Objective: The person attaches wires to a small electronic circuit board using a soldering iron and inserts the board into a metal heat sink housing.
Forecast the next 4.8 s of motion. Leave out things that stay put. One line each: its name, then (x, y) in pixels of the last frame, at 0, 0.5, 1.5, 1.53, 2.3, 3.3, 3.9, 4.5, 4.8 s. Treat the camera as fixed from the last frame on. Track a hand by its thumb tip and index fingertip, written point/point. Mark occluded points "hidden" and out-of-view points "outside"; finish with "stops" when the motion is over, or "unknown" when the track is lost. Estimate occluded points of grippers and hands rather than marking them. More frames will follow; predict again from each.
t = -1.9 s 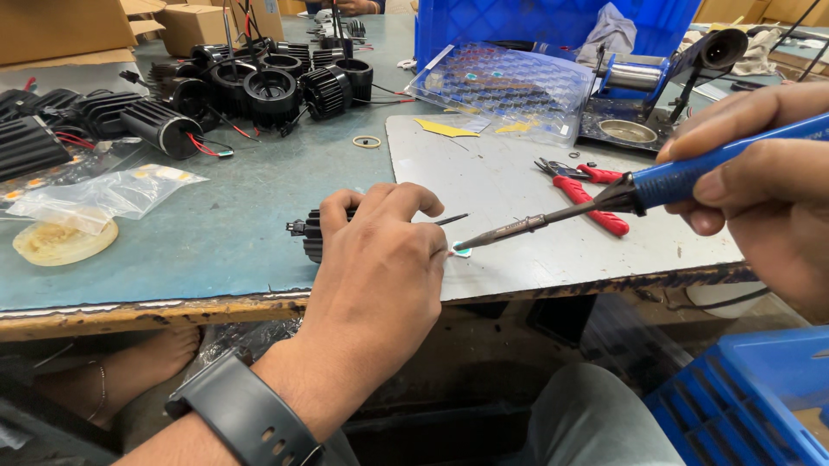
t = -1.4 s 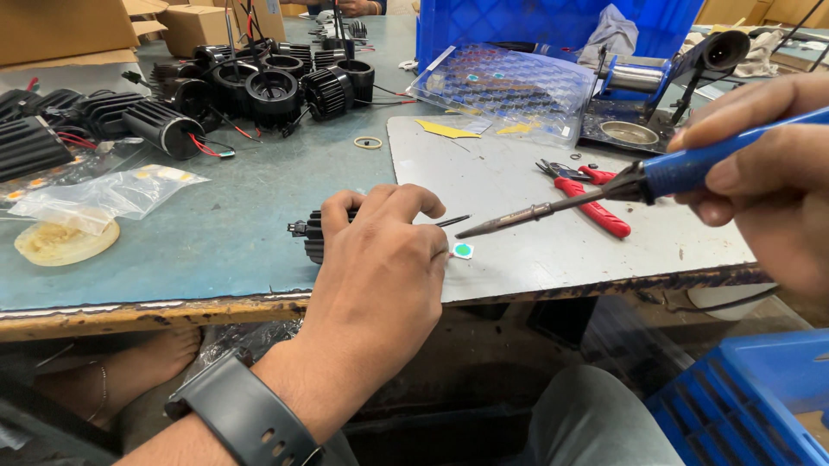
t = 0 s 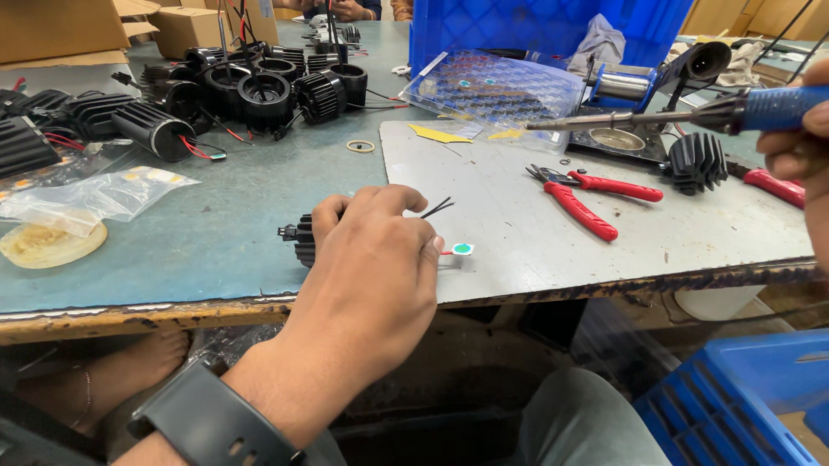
blue soldering iron: (764, 110) (801, 33) (725, 52) (725, 51) (729, 64) stops
black finned heat sink housing with wires: (324, 238) (323, 237) (322, 242) (321, 242) (319, 246) (375, 216) (390, 220) (393, 215) (397, 208)
left hand: (432, 242)/(430, 248) (434, 240)/(428, 250) (427, 242)/(425, 249) (426, 241)/(424, 248) (415, 245)/(430, 230) (414, 238)/(465, 197) (414, 233)/(456, 210) (448, 214)/(449, 214) (441, 208)/(443, 212)
right hand: (798, 123)/(808, 89) (791, 73)/(810, 53) (692, 59)/(731, 34) (688, 60)/(733, 31) (435, 264)/(429, 256) (461, 247)/(437, 253) (479, 267)/(445, 251) (465, 260)/(454, 245) (463, 265)/(454, 251)

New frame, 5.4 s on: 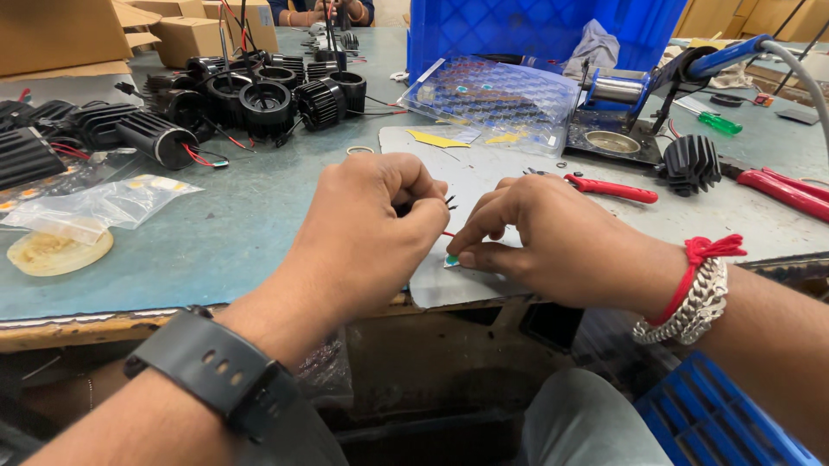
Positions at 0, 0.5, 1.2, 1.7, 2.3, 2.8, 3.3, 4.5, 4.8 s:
black finned heat sink housing with wires: (395, 207) (397, 205) (383, 223) (403, 205) (401, 215) (396, 179) (413, 171) (424, 157) (420, 152)
small white LED board with green centre: (452, 261) (453, 259) (458, 255) (454, 254) (467, 242) (470, 223) (491, 226) (506, 213) (497, 215)
left hand: (430, 201)/(430, 207) (432, 213)/(420, 224) (450, 244)/(441, 235) (446, 262)/(430, 261) (394, 243)/(422, 153) (411, 219)/(379, 107) (420, 211)/(404, 74) (429, 192)/(430, 34) (419, 187)/(423, 28)
right hand: (471, 266)/(454, 254) (469, 267)/(453, 253) (469, 260)/(461, 247) (464, 257)/(456, 231) (461, 223)/(450, 214) (479, 183)/(466, 183) (464, 171)/(455, 197) (497, 152)/(479, 181) (493, 152)/(474, 184)

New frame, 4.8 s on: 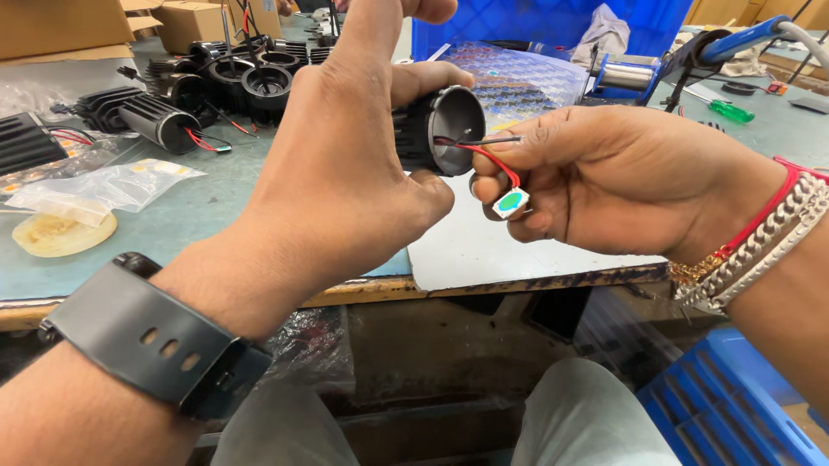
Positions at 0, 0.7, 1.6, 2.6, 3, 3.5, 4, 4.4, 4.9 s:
black finned heat sink housing with wires: (430, 132) (418, 166) (413, 214) (415, 203) (414, 206) (413, 209) (414, 209) (399, 204) (409, 199)
small white LED board with green centre: (510, 202) (504, 215) (474, 254) (463, 249) stops
left hand: (428, 171)/outside (422, 206)/(432, 66) (451, 243)/(453, 237) (451, 255)/(436, 261) (445, 241)/(440, 237) (447, 254)/(452, 232) (442, 254)/(444, 242) (455, 265)/(446, 254) (446, 254)/(431, 257)
right hand: (507, 135)/(486, 169) (496, 162)/(476, 189) (485, 262)/(466, 248) (482, 257)/(467, 243) (478, 258)/(466, 242) (477, 258)/(464, 242) (477, 257)/(464, 242) (484, 254)/(473, 245) (479, 255)/(471, 250)

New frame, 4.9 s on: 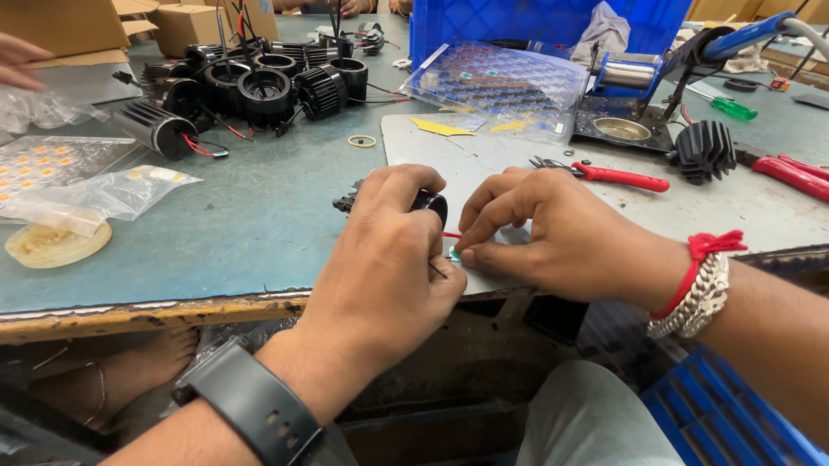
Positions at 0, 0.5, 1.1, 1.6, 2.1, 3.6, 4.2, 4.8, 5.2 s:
left hand: (441, 262)/(426, 265) (443, 272)/(425, 258) (446, 270)/(431, 259) (433, 267)/(427, 254) (447, 269)/(433, 248) (447, 264)/(437, 241) stops

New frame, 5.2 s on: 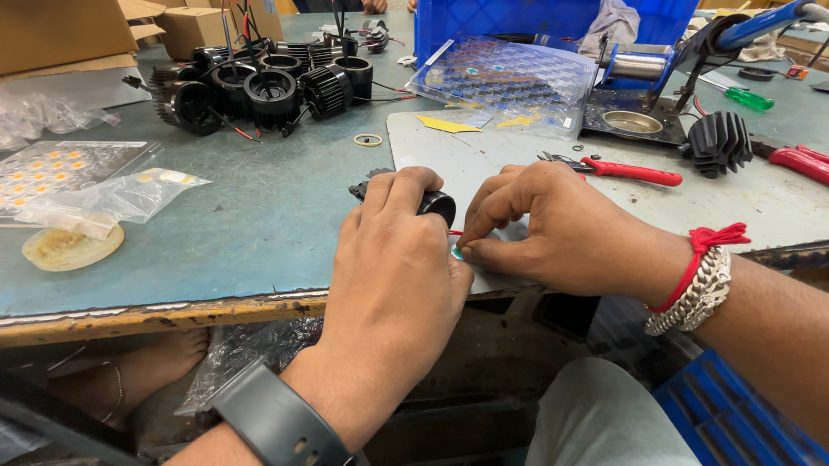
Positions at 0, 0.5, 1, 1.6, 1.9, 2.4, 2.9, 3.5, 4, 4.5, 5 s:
blue soldering iron: (736, 36) (736, 36) (735, 30) (816, 17) (741, 58) (578, 110) (636, 76) (655, 158) (645, 168) (642, 167) (655, 155)
right hand: (476, 255)/(470, 252) (518, 180)/(509, 170) (739, 36)/(746, 49) (761, 8)/outside (692, 55)/(690, 40) (591, 110)/(585, 98) (677, 64)/(669, 48) (742, 142)/(705, 135) (727, 149)/(693, 138) (719, 149)/(685, 139) (739, 143)/(705, 134)

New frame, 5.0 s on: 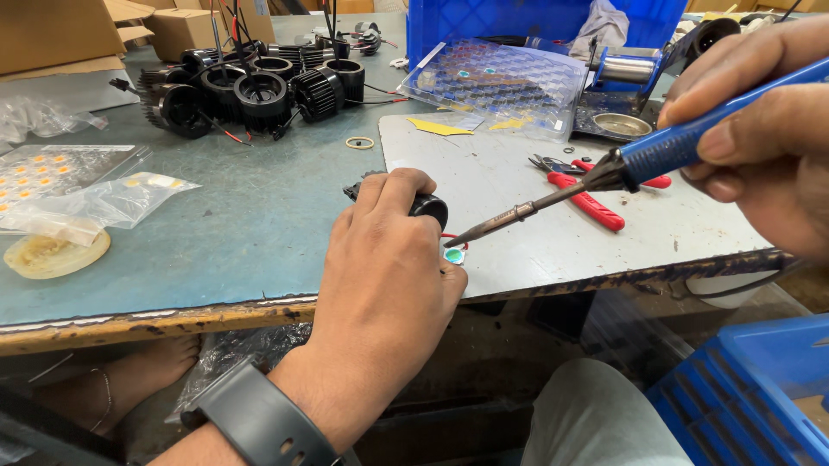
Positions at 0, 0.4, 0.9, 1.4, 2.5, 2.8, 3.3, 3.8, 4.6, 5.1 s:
blue soldering iron: (648, 158) (637, 171) (662, 150) (722, 13) (488, 148) stops
left hand: (448, 268)/(433, 252) (446, 268)/(433, 254) (447, 269)/(432, 252) (440, 265)/(426, 247) (418, 253)/(434, 241) (424, 257)/(429, 249) (439, 259)/(428, 259) (445, 266)/(434, 278) (435, 257)/(423, 267) (434, 258)/(425, 265)
right hand: (731, 146)/(697, 136) (715, 154)/(682, 146) (753, 137)/(718, 128) (788, 51)/(776, 60) (456, 253)/(463, 133) (459, 251)/(462, 135) stops

